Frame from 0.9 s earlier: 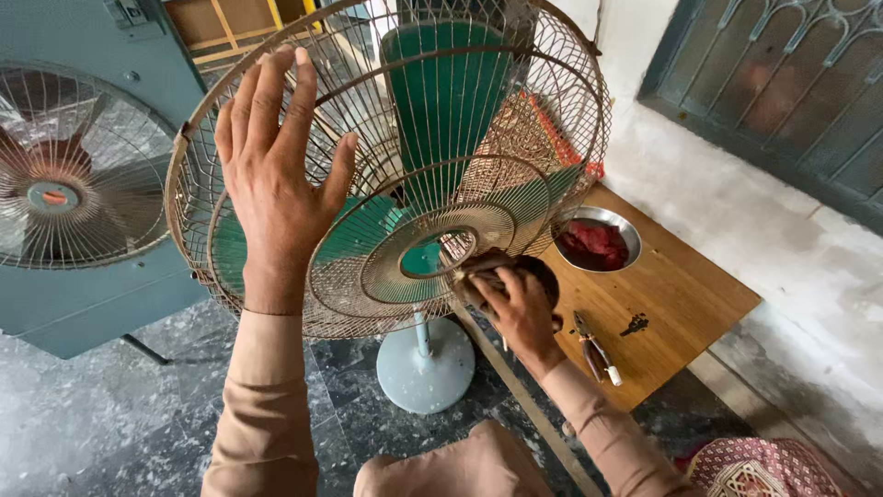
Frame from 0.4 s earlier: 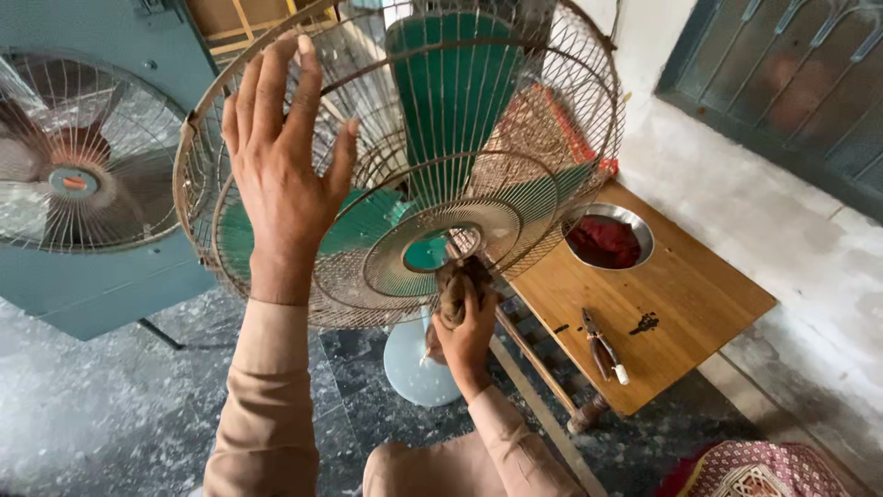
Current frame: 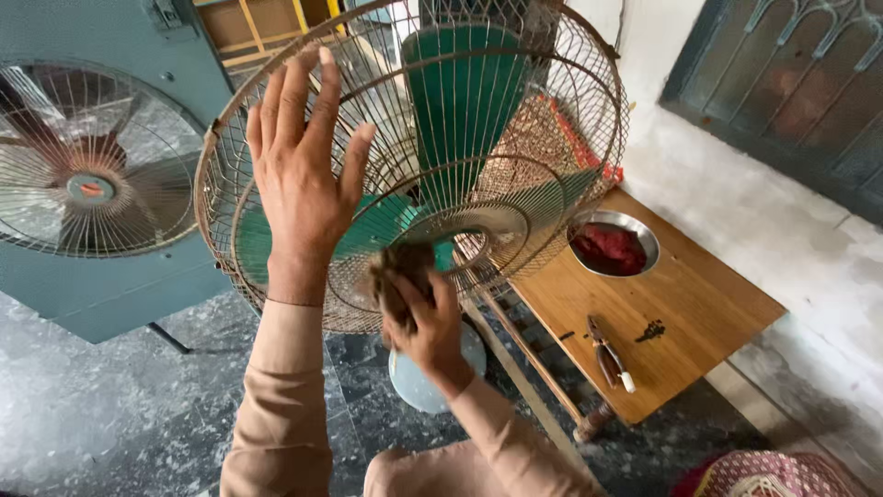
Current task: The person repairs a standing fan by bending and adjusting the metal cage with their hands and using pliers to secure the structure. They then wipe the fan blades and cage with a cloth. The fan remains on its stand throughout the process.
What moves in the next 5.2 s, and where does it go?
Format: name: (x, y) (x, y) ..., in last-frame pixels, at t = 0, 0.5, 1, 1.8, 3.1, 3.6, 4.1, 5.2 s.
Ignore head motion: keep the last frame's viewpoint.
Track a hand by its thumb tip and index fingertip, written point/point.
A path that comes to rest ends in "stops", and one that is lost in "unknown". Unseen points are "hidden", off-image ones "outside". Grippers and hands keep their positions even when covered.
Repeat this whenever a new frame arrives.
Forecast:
dark brown cloth: (404, 277) (428, 159) (566, 138) (508, 95) (472, 65) (552, 165) (651, 285) (631, 320)
left hand: (368, 124)/(327, 60) (349, 121)/(326, 59) (361, 122)/(331, 56) (364, 130)/(327, 58) (446, 117)/(406, 6) (599, 64)/outside (713, 165)/(668, 70) (413, 103)/(358, 10)
right hand: (381, 296)/(389, 266) (404, 174)/(414, 138) (547, 157)/(575, 101) (481, 127)/(492, 65) (491, 68)/outside (609, 13)/outside (718, 114)/(754, 5) (412, 44)/outside

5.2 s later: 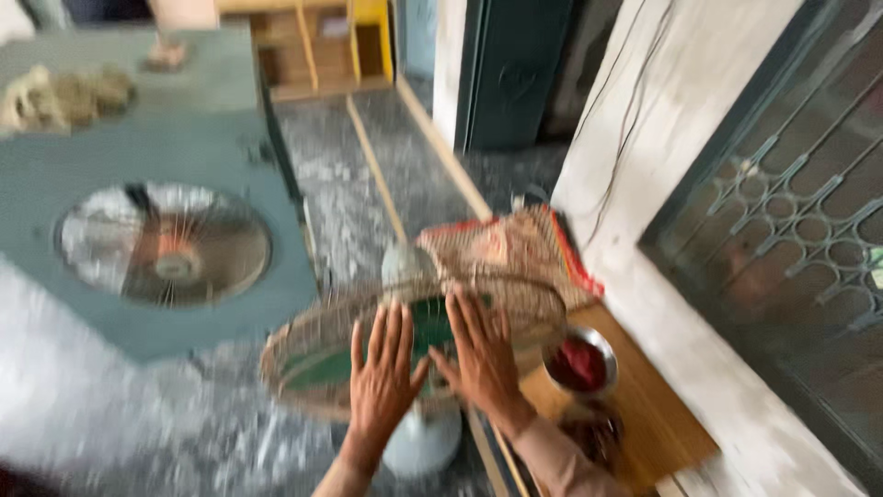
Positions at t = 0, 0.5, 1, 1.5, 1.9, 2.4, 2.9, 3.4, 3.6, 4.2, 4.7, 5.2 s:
green fan blades: (418, 359) (418, 359) (418, 359) (418, 359) (418, 359) (418, 359) (418, 359) (418, 359) (418, 359) (430, 369) (436, 395) (436, 395)
left hand: (427, 358)/(403, 310) (432, 351)/(410, 312) (432, 369)/(410, 336) (426, 387)/(408, 365) (422, 405)/(405, 383) (412, 420)/(401, 400) (401, 435)/(385, 415) (408, 446)/(392, 423) (414, 441)/(401, 419) (414, 435)/(406, 413) (413, 438)/(404, 417) (403, 434)/(385, 411)
right hand: (429, 349)/(452, 293) (437, 349)/(466, 305) (446, 376)/(474, 343) (447, 395)/(466, 363) (450, 408)/(472, 377) (463, 417)/(485, 397) (465, 431)/(492, 409) (453, 442)/(474, 419) (436, 428)/(443, 406) (430, 398)/(444, 377) (435, 434)/(446, 412) (461, 428)/(491, 408)

